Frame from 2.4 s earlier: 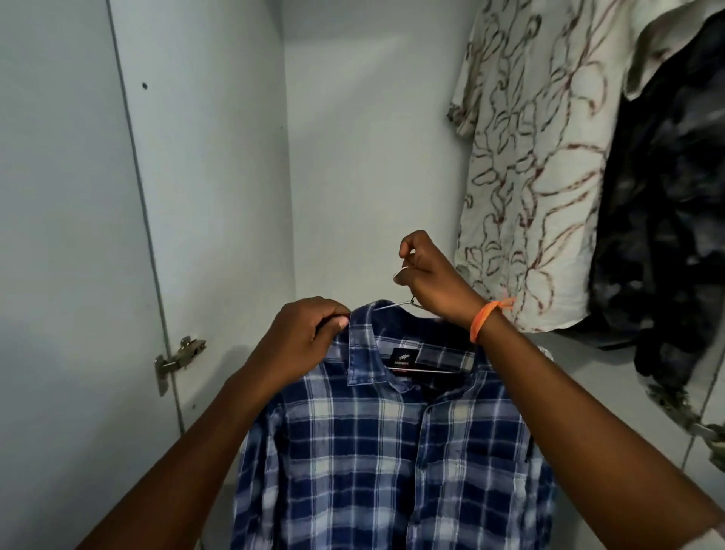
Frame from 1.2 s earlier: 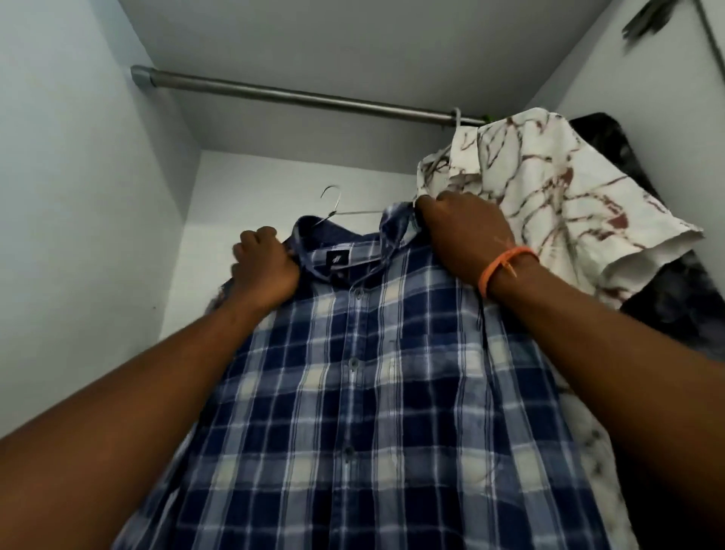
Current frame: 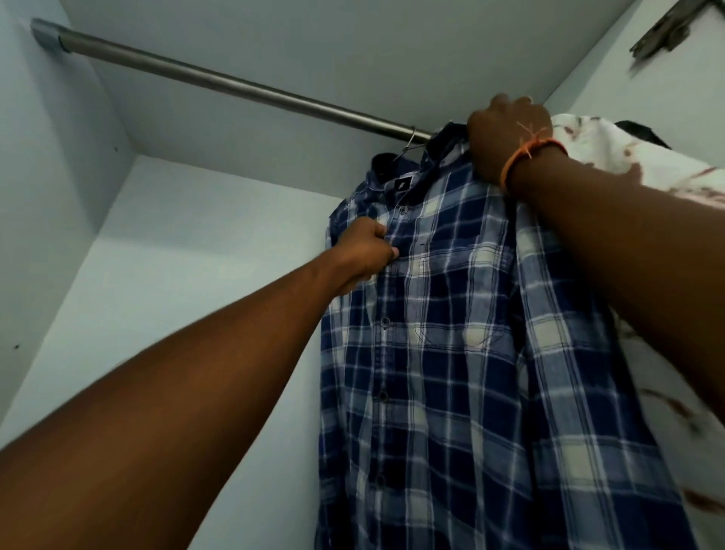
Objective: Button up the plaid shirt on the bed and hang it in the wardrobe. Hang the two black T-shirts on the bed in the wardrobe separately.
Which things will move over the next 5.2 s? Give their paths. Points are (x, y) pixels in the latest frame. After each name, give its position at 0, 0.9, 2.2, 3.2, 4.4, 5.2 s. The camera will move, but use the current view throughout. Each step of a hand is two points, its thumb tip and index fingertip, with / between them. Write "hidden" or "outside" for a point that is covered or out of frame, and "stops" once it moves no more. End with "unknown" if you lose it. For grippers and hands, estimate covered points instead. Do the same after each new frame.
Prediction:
blue plaid shirt on hanger: (453, 363) (446, 404) hidden outside hidden hidden
left hand: (392, 253)/(390, 248) outside unknown
right hand: (489, 138)/(492, 127) outside unknown

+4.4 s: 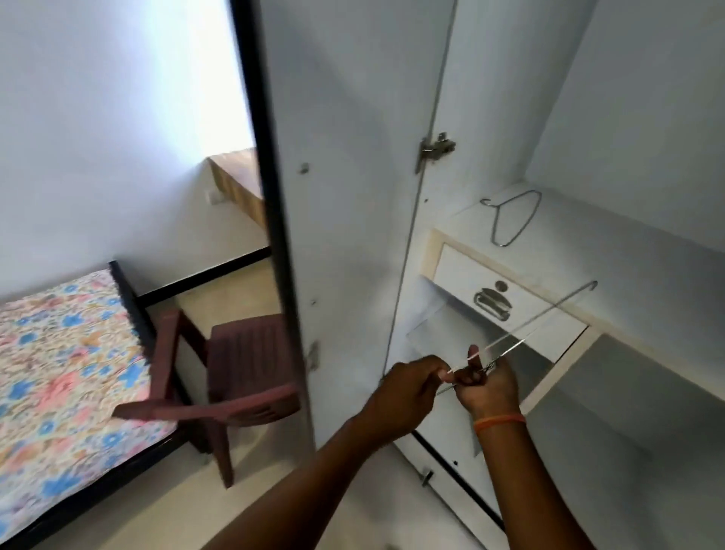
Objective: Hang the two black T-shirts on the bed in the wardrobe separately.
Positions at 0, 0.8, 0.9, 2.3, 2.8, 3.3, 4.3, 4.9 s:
wire hanger: (515, 338) outside outside outside outside outside outside outside
left hand: (440, 371)/(446, 381) outside outside outside outside outside outside outside
right hand: (490, 351)/(480, 355) outside/(0, 460) outside outside outside outside outside outside

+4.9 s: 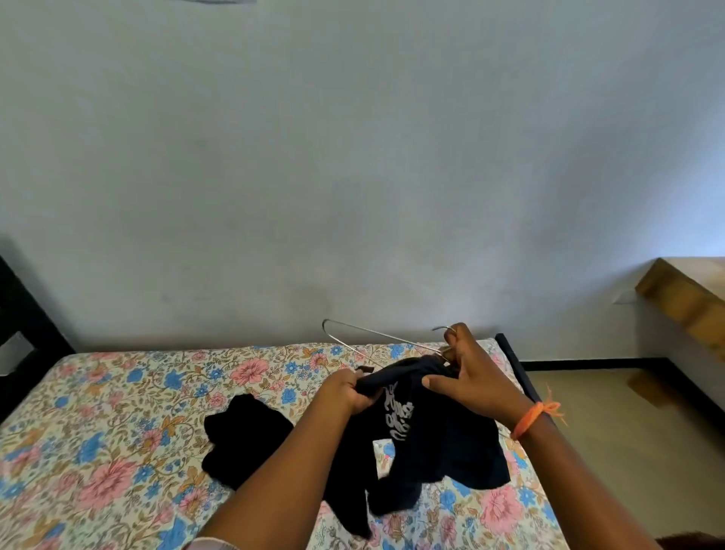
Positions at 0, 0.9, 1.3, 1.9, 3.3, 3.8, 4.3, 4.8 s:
dark T-shirt with white collar: (419, 431) (395, 427) (414, 470) (403, 458) (384, 467) (398, 422) (367, 389) (392, 430)
wire hanger: (408, 349) (408, 339) (402, 342) (421, 340) (484, 256) (406, 289) (405, 332) (406, 364)
left hand: (367, 378)/(374, 373) (396, 351)/(395, 349) (386, 433)/(364, 362) (392, 379)/(383, 384) (422, 331)/(410, 351) (378, 275)/(386, 277) (316, 258)/(320, 262) (383, 305)/(387, 306)
right hand: (421, 379)/(439, 344) (413, 346)/(437, 331) (421, 350)/(434, 330) (452, 353)/(470, 337) (523, 242)/(528, 282) (439, 291)/(467, 320) (432, 325)/(458, 349) (398, 349)/(416, 356)

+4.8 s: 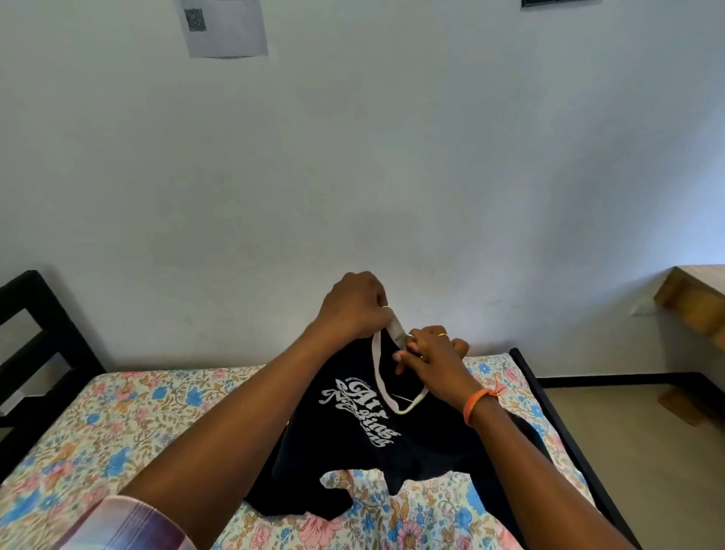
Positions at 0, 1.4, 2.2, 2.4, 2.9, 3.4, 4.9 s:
dark T-shirt with white collar: (391, 431) (442, 441) (432, 443) (421, 421) (455, 451) (474, 468) (498, 415)
wire hanger: (402, 369) (418, 344) (424, 332) (436, 328) (455, 351) (492, 361) (522, 320)
left hand: (378, 313)/(383, 314) (354, 331)/(377, 303) (478, 375)/(453, 401) (485, 400)/(452, 416) (427, 385)/(418, 370) (381, 312)/(385, 304) (422, 296)/(423, 283)
right hand: (396, 354)/(411, 360) (422, 339)/(441, 331) (413, 312)/(435, 314) (422, 307)/(447, 302) (438, 321)/(459, 301) (464, 327)/(482, 307) (534, 311)/(561, 307)

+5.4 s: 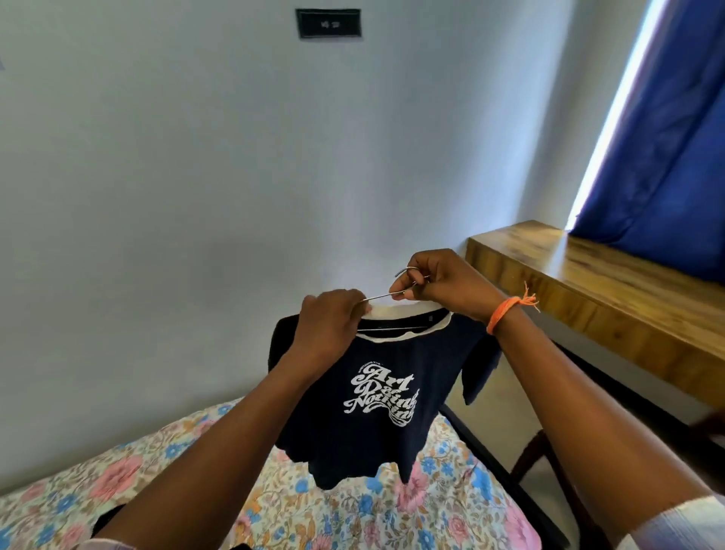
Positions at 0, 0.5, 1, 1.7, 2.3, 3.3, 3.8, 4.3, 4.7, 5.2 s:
dark T-shirt with white collar: (374, 391) (556, 517) outside hidden hidden hidden hidden hidden hidden hidden
wire hanger: (391, 308) (623, 415) outside hidden hidden hidden hidden hidden hidden hidden
left hand: (367, 300)/(365, 299) (570, 372)/(580, 365) outside unknown
right hand: (410, 293)/(421, 289) (672, 413)/outside unknown

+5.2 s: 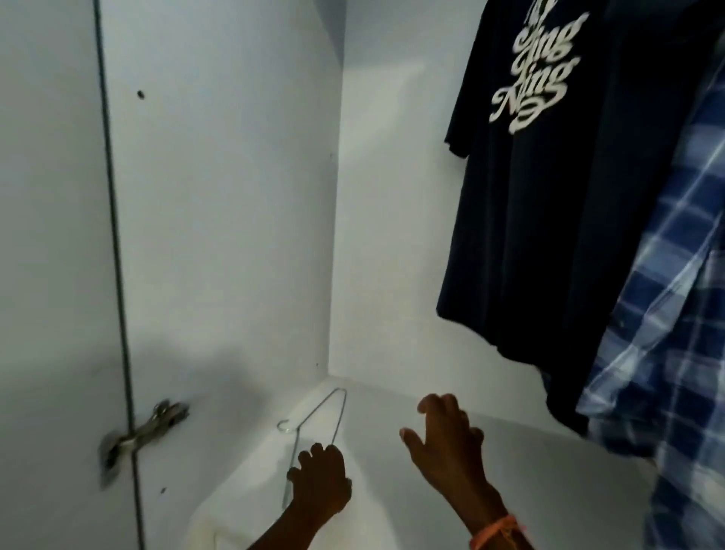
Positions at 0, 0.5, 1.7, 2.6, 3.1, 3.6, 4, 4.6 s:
wire hanger: (317, 431) (309, 434) outside hidden hidden hidden hidden hidden
left hand: (350, 474)/(331, 455) (306, 491)/(265, 456) unknown
right hand: (403, 425)/(417, 408) (344, 507)/(361, 497) unknown

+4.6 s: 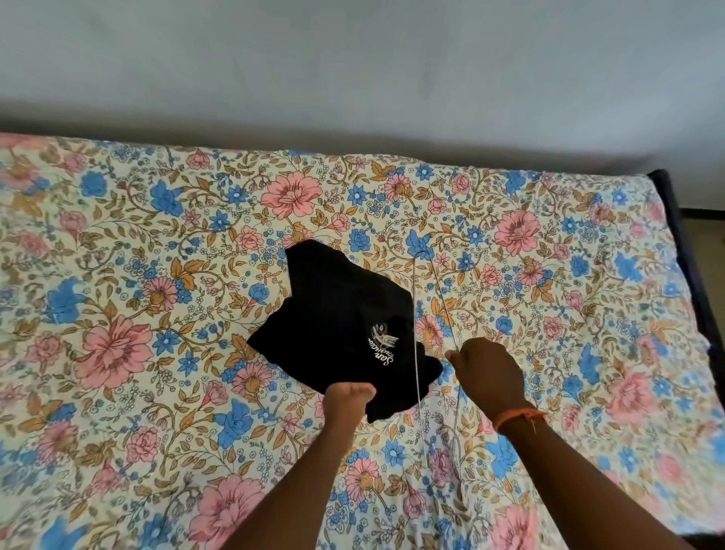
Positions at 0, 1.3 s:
black San Francisco T-shirt: (346, 331) (605, 494)
wire hanger: (436, 346) outside

